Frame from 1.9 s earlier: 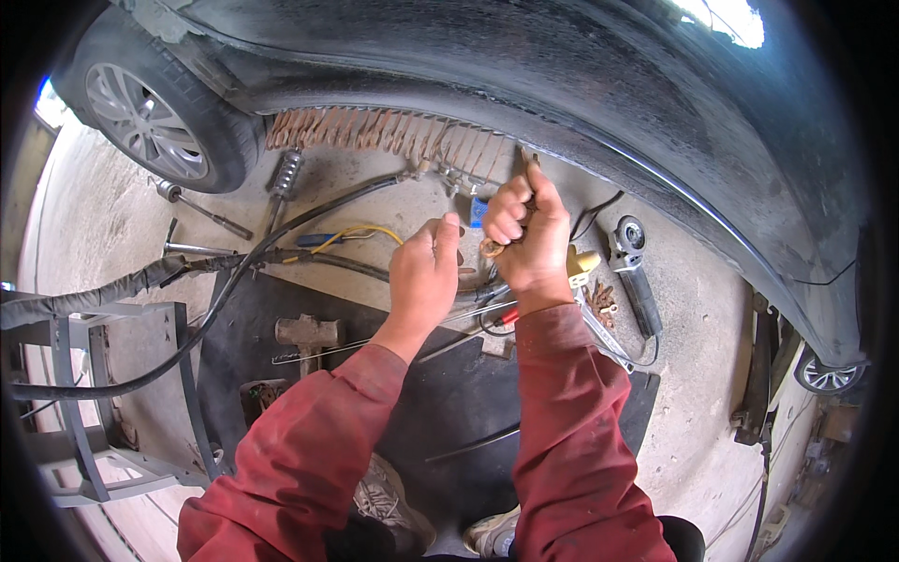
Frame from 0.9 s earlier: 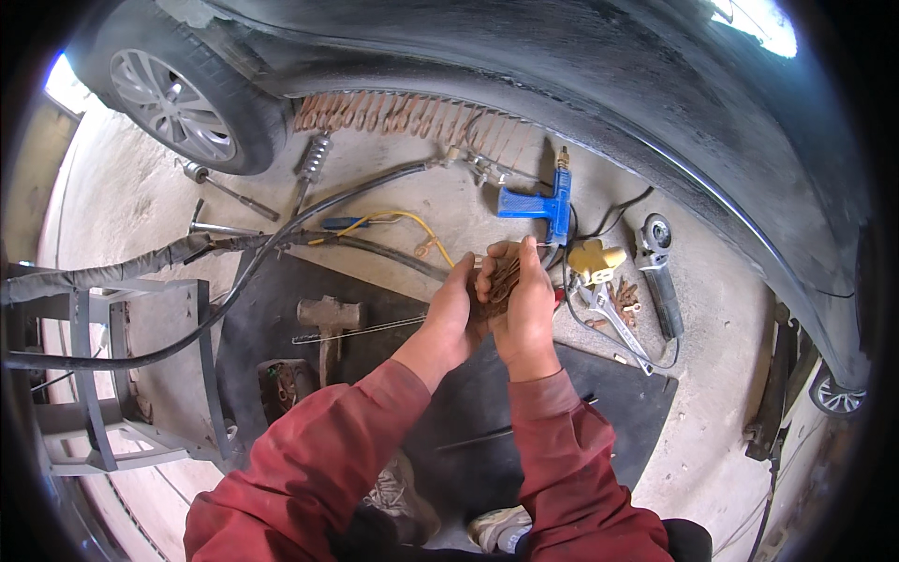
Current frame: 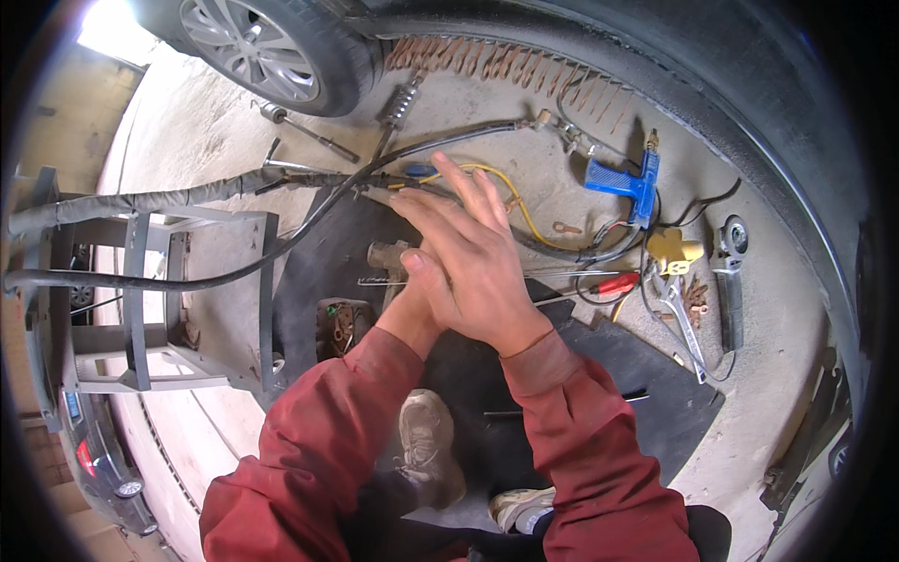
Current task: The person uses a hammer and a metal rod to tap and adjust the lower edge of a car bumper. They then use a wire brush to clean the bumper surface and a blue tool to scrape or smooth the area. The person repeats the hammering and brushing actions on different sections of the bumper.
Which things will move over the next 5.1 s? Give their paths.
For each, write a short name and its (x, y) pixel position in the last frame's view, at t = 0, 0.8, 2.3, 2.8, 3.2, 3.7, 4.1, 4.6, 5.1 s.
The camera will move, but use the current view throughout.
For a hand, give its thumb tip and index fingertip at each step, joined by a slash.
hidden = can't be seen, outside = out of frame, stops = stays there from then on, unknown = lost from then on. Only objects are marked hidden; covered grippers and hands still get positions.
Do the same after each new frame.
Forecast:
long metal rod: (514, 413) (514, 413) (639, 375) (760, 466) (811, 383) (734, 265) (727, 242) (720, 219) (701, 211)
long steel wire loop: (534, 274) (534, 274) (500, 266) (566, 192) (673, 120) (526, 76) (530, 106) (521, 111) (509, 114)
left hand: (448, 212)/(475, 211) (301, 323)/(303, 334) (497, 283)/(489, 274) (558, 239)/(525, 228) (555, 189)/(539, 191) (503, 151)/(491, 180) (510, 156)/(505, 194) (525, 150)/(517, 185) (529, 149)/(523, 189)
right hand: (408, 257)/(409, 199) (537, 257)/(539, 245) (638, 408)/(633, 386) (751, 438)/(766, 429) unknown

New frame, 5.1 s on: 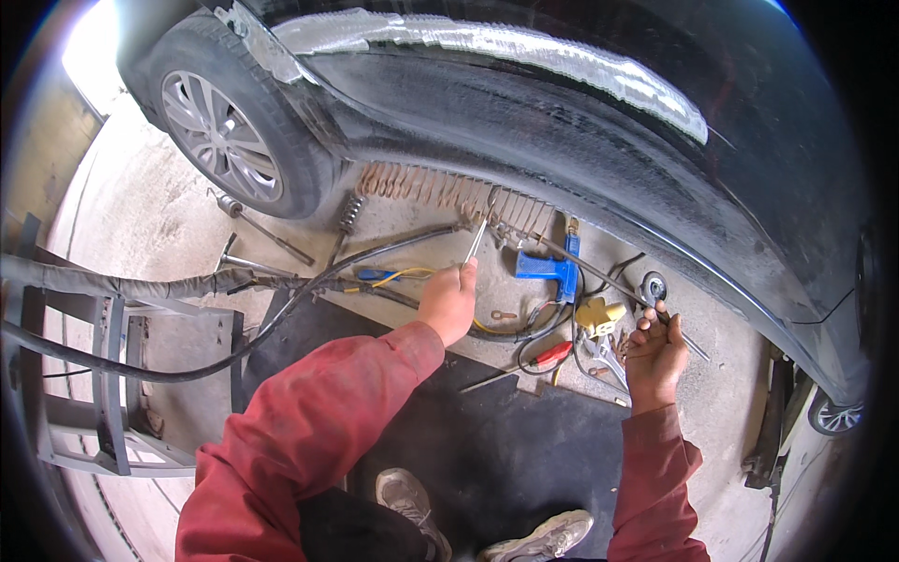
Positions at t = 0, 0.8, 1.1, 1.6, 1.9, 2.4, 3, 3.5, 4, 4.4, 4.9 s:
long metal rod: (614, 285) (587, 279) (589, 279) (584, 278) (578, 278) (611, 269) (604, 264) (596, 255) (597, 255) (588, 250) (563, 238)
right hand: (677, 318)/(659, 306) (634, 317)/(619, 307) (642, 320)/(625, 308) (625, 312)/(613, 304) (613, 306)/(596, 297) (662, 292)/(642, 281) (655, 288)/(633, 274) (650, 278)/(628, 265) (651, 275)/(627, 263) (637, 266)/(613, 256) (650, 266)/(619, 258)

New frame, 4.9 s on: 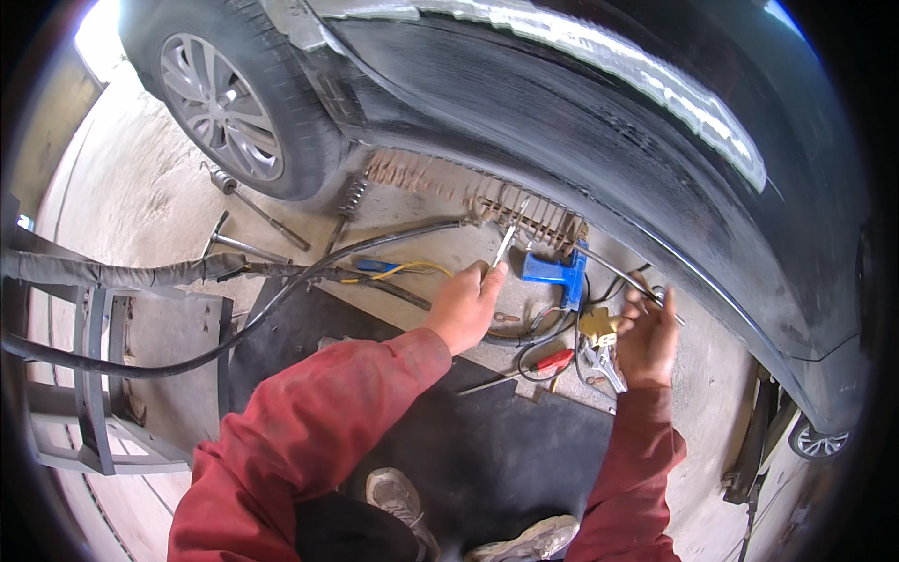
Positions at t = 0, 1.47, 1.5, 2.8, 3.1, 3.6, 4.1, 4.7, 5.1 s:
sledgehammer: hidden hidden hidden (345, 394) (345, 394) (328, 403) (197, 451) (278, 496) outside
long metal rod: (584, 250) (567, 239) (565, 239) (548, 233) (536, 231) stops
long steel wire loop: (497, 259) (451, 351) (451, 351) (451, 351) (451, 351) (451, 351) (451, 351) (438, 410) (450, 461)
left hand: (503, 267)/(489, 287) (476, 193)/(481, 205) (476, 193)/(482, 205) (339, 424)/(332, 414) (357, 515)/(326, 502) (342, 527)/(327, 521) outside outside unknown
right hand: (667, 286)/(637, 276) (666, 285)/(647, 277) (666, 285)/(647, 276) (662, 279)/(625, 266) (646, 288)/(592, 278) (542, 405)/(518, 417) outside outside outside

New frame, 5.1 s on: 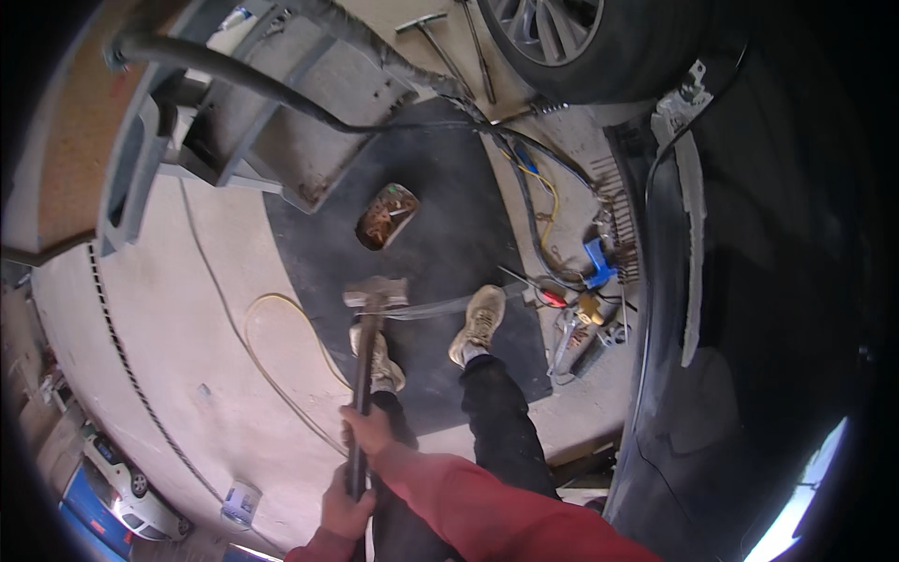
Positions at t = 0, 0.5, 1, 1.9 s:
sledgehammer: (367, 351) (367, 378) (423, 361) (363, 366)
long steel wire loop: (471, 301) (480, 305) (503, 287) (480, 294)
left hand: (374, 492)/(357, 468) (368, 532)/(369, 519) (405, 521)/(398, 506) (371, 527)/(367, 511)
right hand: (341, 407)/(347, 411) (352, 410)/(357, 415) (400, 390)/(405, 395) (362, 404)/(367, 407)

